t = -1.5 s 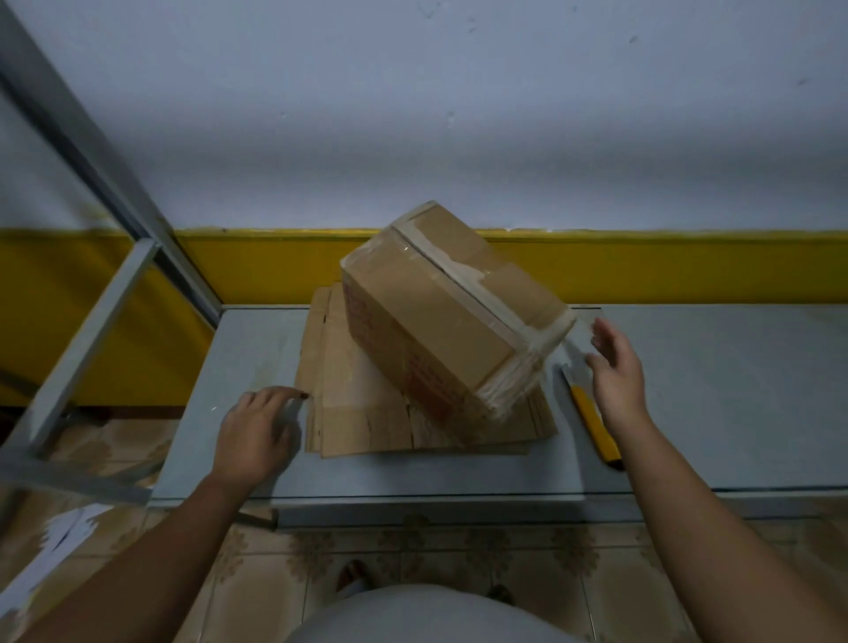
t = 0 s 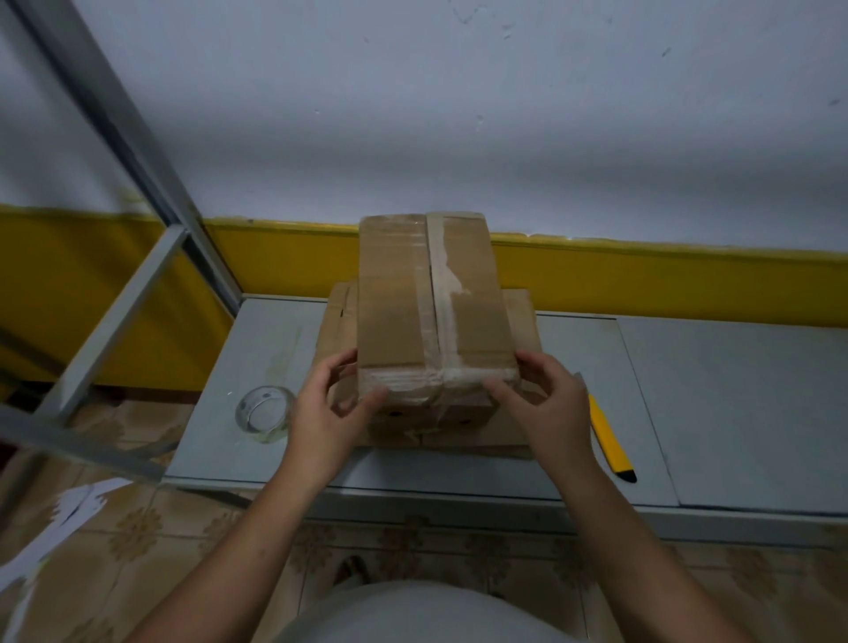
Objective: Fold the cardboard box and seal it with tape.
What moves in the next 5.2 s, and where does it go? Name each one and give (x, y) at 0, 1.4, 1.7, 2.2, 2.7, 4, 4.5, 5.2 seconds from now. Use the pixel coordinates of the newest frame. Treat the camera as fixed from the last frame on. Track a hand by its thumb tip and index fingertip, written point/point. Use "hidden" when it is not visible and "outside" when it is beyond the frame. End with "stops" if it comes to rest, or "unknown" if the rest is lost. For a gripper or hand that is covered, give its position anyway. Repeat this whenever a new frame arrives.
taped cardboard box with red print: (435, 318) (425, 318) (429, 320) (429, 314) (424, 312) (420, 313) (404, 317) (402, 318)
left hand: (380, 386)/(357, 350) (353, 408)/(345, 401) (346, 408)/(344, 404) (361, 381)/(343, 381) (396, 396)/(403, 356) (424, 408)/(412, 360) (356, 291)/(308, 279) (335, 331)/(293, 307)
right hand: (493, 379)/(512, 352) (510, 392)/(508, 382) (514, 403)/(509, 382) (489, 382)/(500, 377) (468, 386)/(467, 351) (450, 377)/(468, 335) (465, 356)/(469, 326) (446, 341)/(490, 309)

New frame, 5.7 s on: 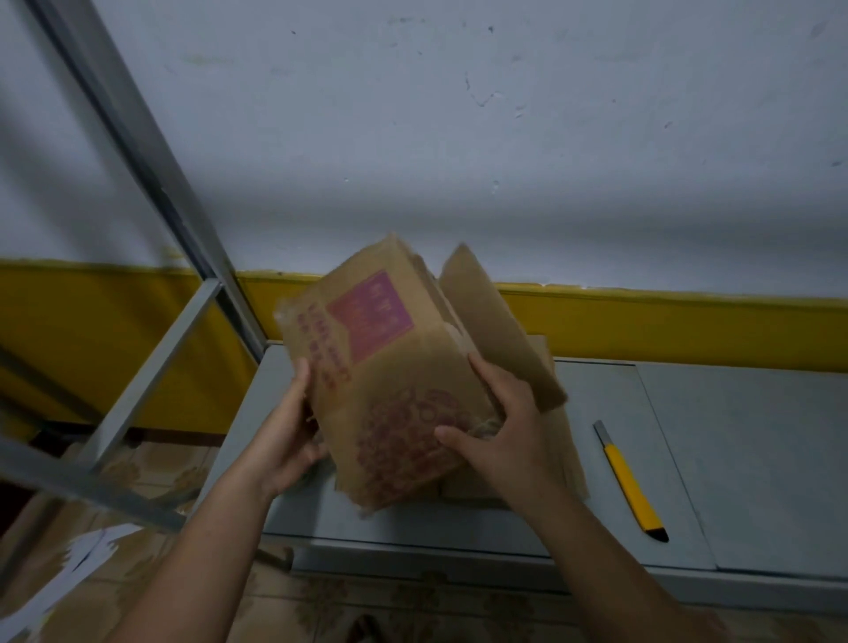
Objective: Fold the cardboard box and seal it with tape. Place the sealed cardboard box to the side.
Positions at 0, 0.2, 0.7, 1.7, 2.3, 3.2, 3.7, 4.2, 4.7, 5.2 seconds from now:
taped cardboard box with red print: (404, 371) (412, 363) (446, 375) (540, 369) outside outside outside outside outside outside
left hand: (310, 357)/(347, 377) (280, 379)/(348, 391) (336, 406)/(362, 405) (394, 362)/(412, 356) (639, 380)/(649, 377) outside outside outside outside outside
right hand: (436, 431)/(474, 350) (457, 430)/(456, 345) (517, 434)/(491, 396) (676, 409)/(631, 397) outside unknown

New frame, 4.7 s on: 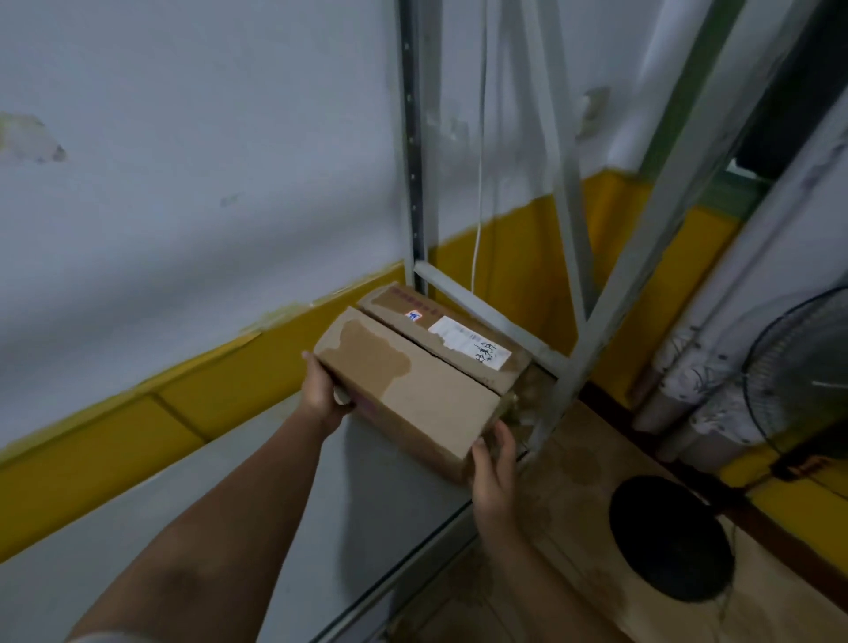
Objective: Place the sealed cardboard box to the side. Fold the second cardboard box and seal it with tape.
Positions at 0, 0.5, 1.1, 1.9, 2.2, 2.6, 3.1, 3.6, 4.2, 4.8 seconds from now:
taped cardboard box with red print: (421, 378) (419, 358) (322, 423) hidden hidden hidden hidden hidden hidden hidden
left hand: (307, 347)/(335, 350) (344, 340)/(338, 341) outside unknown
right hand: (477, 441)/(493, 420) (484, 421)/(499, 410) outside/(36, 522) unknown

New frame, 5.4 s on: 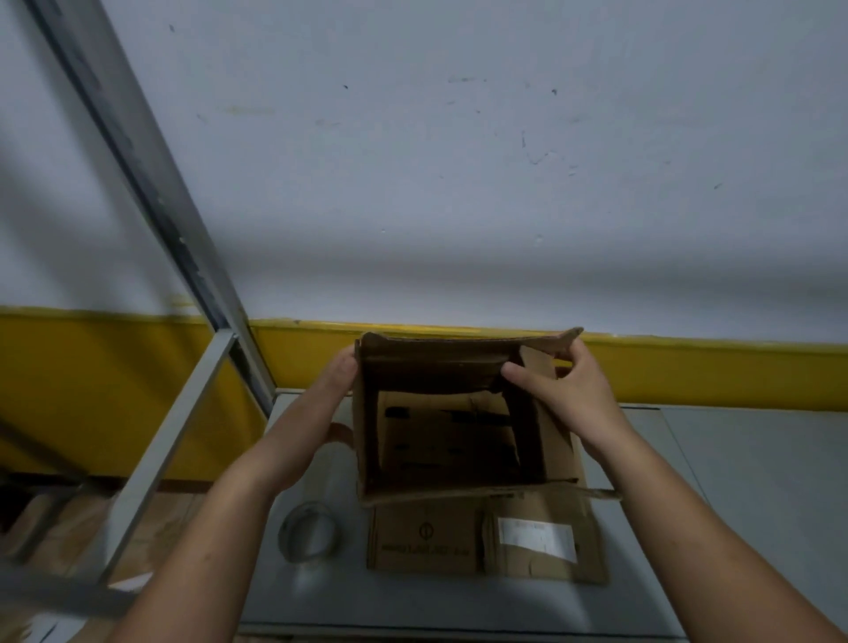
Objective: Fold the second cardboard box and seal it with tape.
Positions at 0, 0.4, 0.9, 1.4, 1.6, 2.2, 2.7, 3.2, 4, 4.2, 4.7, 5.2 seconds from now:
plain brown cardboard box: (470, 418) (468, 435) (454, 411) (469, 411) (470, 409) (460, 409) (460, 423) (469, 347) (474, 423) (480, 442) (493, 431) (486, 427)
left hand: (352, 347)/(385, 343) (407, 387)/(392, 356) (377, 350)/(377, 328) (396, 349)/(408, 343) (374, 359)/(394, 359) (392, 369)/(403, 342) (393, 396)/(380, 367) (392, 454)/(345, 380) (375, 472)/(375, 455) (373, 469)/(380, 470) (385, 422)/(409, 425) (440, 421)/(426, 359)
right hand: (509, 365)/(536, 341) (544, 323)/(548, 375) (587, 456)/(567, 423) (531, 431)/(532, 423) (532, 417)/(544, 397) (560, 370)/(552, 354) (557, 400)/(535, 392) (574, 458)/(582, 432) (527, 517)/(529, 499) (548, 507)/(533, 498) (567, 476)/(557, 474) (574, 411)/(575, 377)

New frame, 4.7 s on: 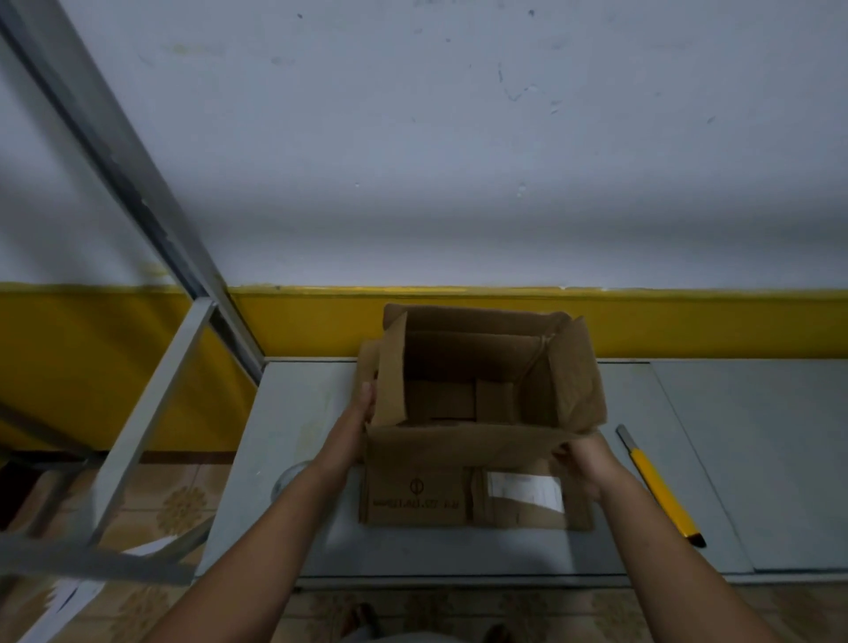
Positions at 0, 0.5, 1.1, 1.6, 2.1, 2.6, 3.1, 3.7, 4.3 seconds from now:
plain brown cardboard box: (480, 387) (469, 382) (467, 386) (460, 392) (457, 397) (455, 402) (454, 398) (455, 403) (462, 403)
roll of clear tape: (294, 485) (294, 485) (294, 485) (294, 485) (294, 485) (294, 485) (297, 491) (299, 495) (283, 367)
left hand: (368, 382)/(395, 385) (421, 377)/(406, 317) (399, 368)/(405, 341) (410, 410)/(403, 363) (405, 402)/(358, 343) (413, 393)/(401, 347) (411, 392)/(391, 337) (334, 528)/(317, 506) (320, 406)/(315, 397)
right hand: (554, 428)/(543, 427) (557, 362)/(558, 329) (535, 391)/(518, 377) (596, 340)/(562, 343) (531, 354)/(519, 344) (480, 405)/(507, 356) (483, 396)/(509, 346) (452, 420)/(471, 361) (385, 387)/(393, 319)

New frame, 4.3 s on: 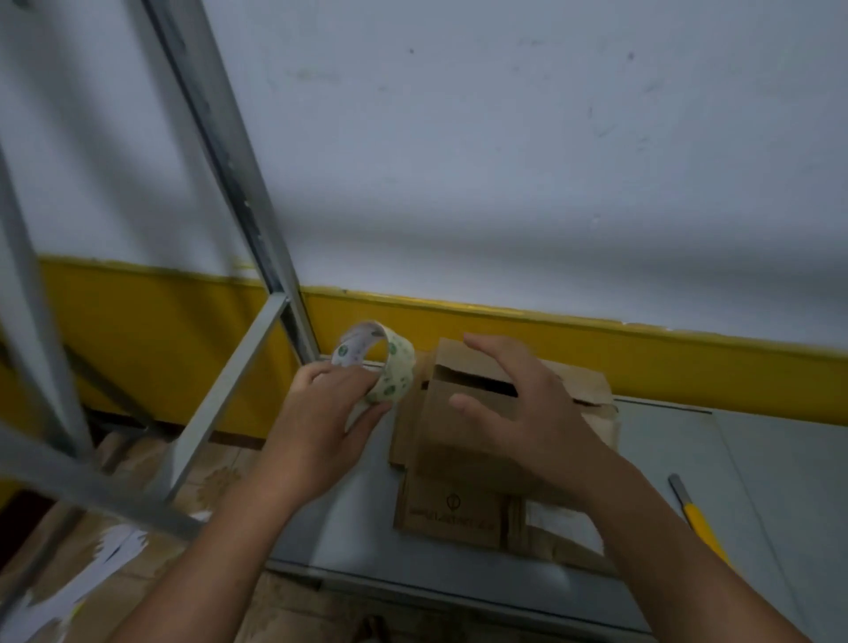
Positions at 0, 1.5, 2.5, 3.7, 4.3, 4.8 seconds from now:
roll of clear tape: (374, 363) (528, 308) (563, 345) (540, 382) (525, 385) (523, 367)
left hand: (385, 405)/(381, 396) (491, 389)/(495, 372) (512, 374)/(490, 393) (505, 369)/(459, 388) (496, 390)/(475, 402) (476, 377)/(466, 396)
right hand: (452, 396)/(463, 332) (520, 345)/(516, 324) (548, 349)/(541, 349) (670, 377)/(662, 380) (672, 398)/(667, 412) (628, 409)/(618, 416)

